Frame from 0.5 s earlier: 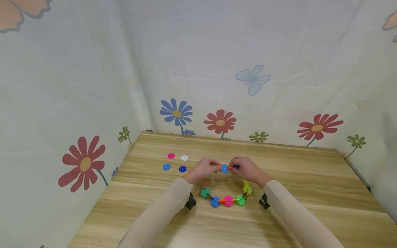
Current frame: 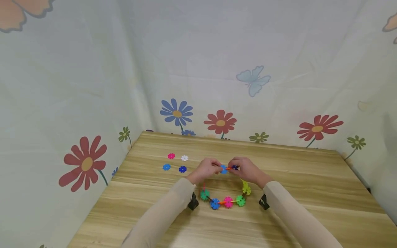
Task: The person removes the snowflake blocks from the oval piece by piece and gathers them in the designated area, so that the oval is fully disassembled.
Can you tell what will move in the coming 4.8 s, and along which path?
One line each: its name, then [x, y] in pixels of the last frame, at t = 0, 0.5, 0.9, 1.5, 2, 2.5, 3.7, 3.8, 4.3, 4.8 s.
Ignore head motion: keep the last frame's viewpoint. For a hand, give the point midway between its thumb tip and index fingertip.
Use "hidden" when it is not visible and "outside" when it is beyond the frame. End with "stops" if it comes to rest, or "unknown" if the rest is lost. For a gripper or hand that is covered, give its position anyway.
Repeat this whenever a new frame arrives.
light blue snowflake block: [223, 169] [221, 169] [220, 169] [218, 169] [215, 167] [204, 163] [199, 163] stops
left hand: [219, 167] [216, 165] [219, 168] [217, 168] [213, 166] [201, 161] [195, 162] [195, 161] [196, 160] [209, 167]

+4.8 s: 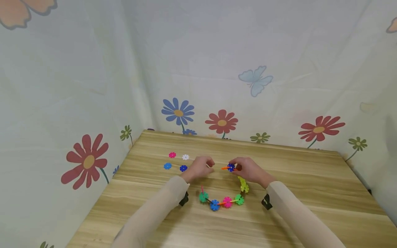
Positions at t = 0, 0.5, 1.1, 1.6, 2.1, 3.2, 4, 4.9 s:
orange snowflake block: [226, 168] [225, 167] [225, 166] [224, 166] [224, 167] [207, 160] [199, 165] [196, 169]
left hand: [210, 167] [220, 168] [222, 168] [222, 167] [221, 167] [206, 159] [197, 164] [192, 169]

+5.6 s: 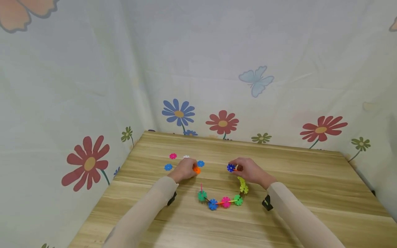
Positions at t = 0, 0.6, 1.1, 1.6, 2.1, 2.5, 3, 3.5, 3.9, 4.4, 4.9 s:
dark blue snowflake block: [231, 167] [229, 168] [228, 167] [227, 168] [225, 168] [224, 168] [221, 169] [221, 168] [220, 167] [218, 167] [206, 165]
left hand: [192, 170] [207, 170] [217, 169] [220, 169] [218, 168] [217, 169] [220, 167] [219, 166] [218, 166] [216, 166] [204, 163]

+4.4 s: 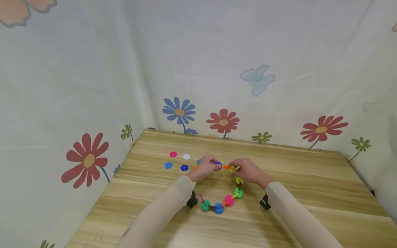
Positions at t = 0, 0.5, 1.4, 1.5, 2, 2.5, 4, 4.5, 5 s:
dark blue snowflake block: [218, 165] [206, 164] [184, 170] [182, 171] [171, 176] stops
left hand: [216, 165] [204, 161] [182, 169] [180, 170] [169, 175] [167, 175] [218, 168] stops

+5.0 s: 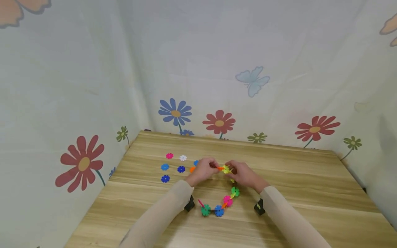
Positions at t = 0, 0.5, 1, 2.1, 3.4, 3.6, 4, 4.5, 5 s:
curved chain of colorful snowflake blocks: [228, 201] [229, 201] [229, 201] [231, 201] [235, 200] [236, 201] [236, 200] [237, 200] [240, 200]
orange snowflake block: [220, 169] [220, 168] [220, 167] [213, 163] [187, 179] [187, 180] [186, 180] [186, 181] hidden
left hand: [215, 168] [217, 169] [218, 168] [211, 164] [185, 179] [185, 181] [183, 181] [186, 177] [199, 175]

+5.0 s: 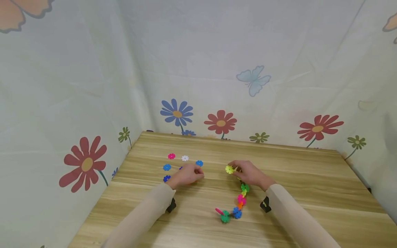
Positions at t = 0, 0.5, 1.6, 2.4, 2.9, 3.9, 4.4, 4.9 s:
yellow snowflake block: [230, 169] [227, 170] [223, 171] [219, 170] [220, 171] [218, 168] [207, 164] [207, 171]
left hand: [200, 175] [214, 172] [217, 170] [214, 170] [216, 170] [214, 165] [205, 161] [204, 170]

